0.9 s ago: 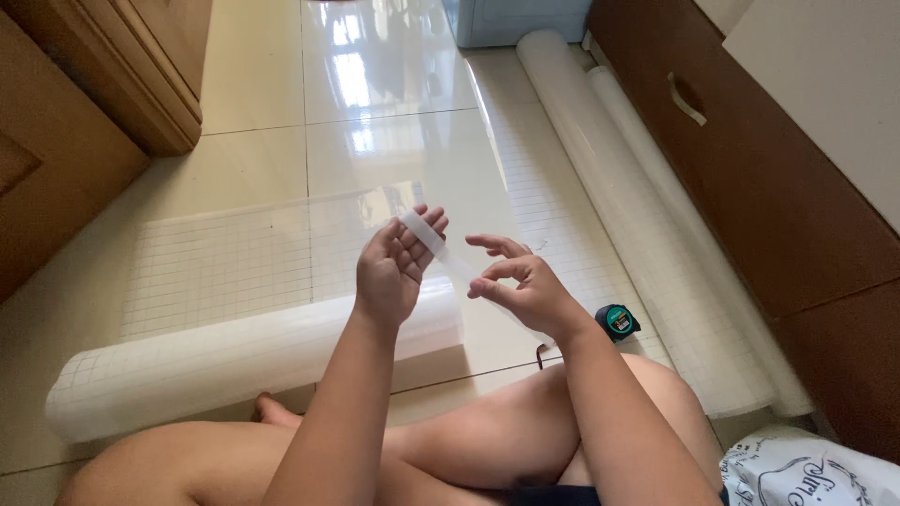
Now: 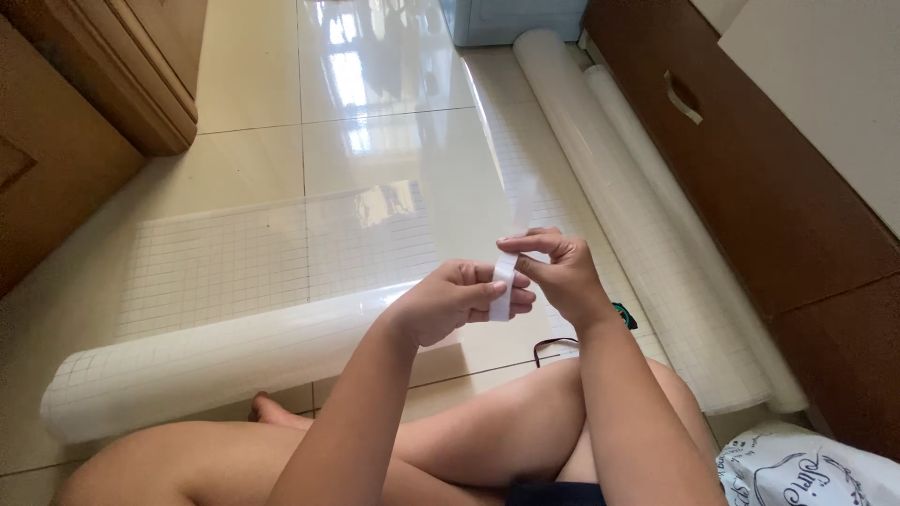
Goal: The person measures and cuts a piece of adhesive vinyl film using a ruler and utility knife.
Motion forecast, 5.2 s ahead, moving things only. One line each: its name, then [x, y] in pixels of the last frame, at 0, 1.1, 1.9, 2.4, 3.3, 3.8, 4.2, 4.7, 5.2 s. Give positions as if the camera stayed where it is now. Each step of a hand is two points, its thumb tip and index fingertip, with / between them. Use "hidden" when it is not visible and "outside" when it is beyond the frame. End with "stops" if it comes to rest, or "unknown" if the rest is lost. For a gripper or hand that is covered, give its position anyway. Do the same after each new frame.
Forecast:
narrow white strip of vinyl film: [502, 285] [475, 241] [480, 253] [481, 252] [503, 244] [471, 261] [468, 251] [627, 294] hidden
left hand: [506, 288]/[527, 285] [472, 268]/[486, 226] [481, 248]/[494, 233] [485, 254]/[495, 232] [454, 233]/[449, 228] [476, 252]/[474, 243] [466, 241]/[462, 234] [495, 234]/[504, 224] [634, 300]/[645, 286]
right hand: [507, 264]/[504, 246] [504, 248]/[479, 265] [487, 252]/[493, 251] [481, 251]/[485, 252] [507, 242]/[509, 238] [473, 262]/[478, 257] [479, 259]/[480, 259] [652, 314]/[653, 308] outside

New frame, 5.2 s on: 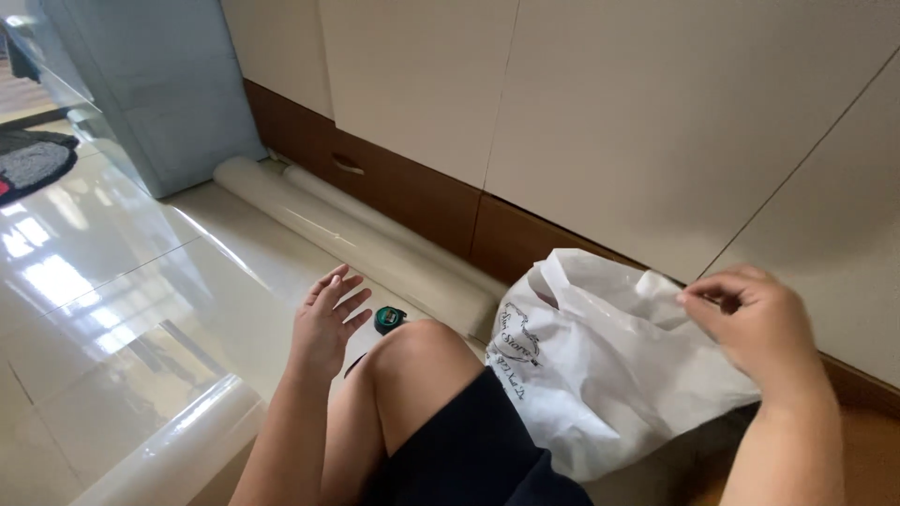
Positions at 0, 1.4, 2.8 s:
left hand: [336, 277]/[347, 269] [253, 341]/[256, 336] [321, 290]/[328, 281]
right hand: [683, 301]/[686, 296] [388, 344]/[400, 321] [661, 243]/[642, 278]

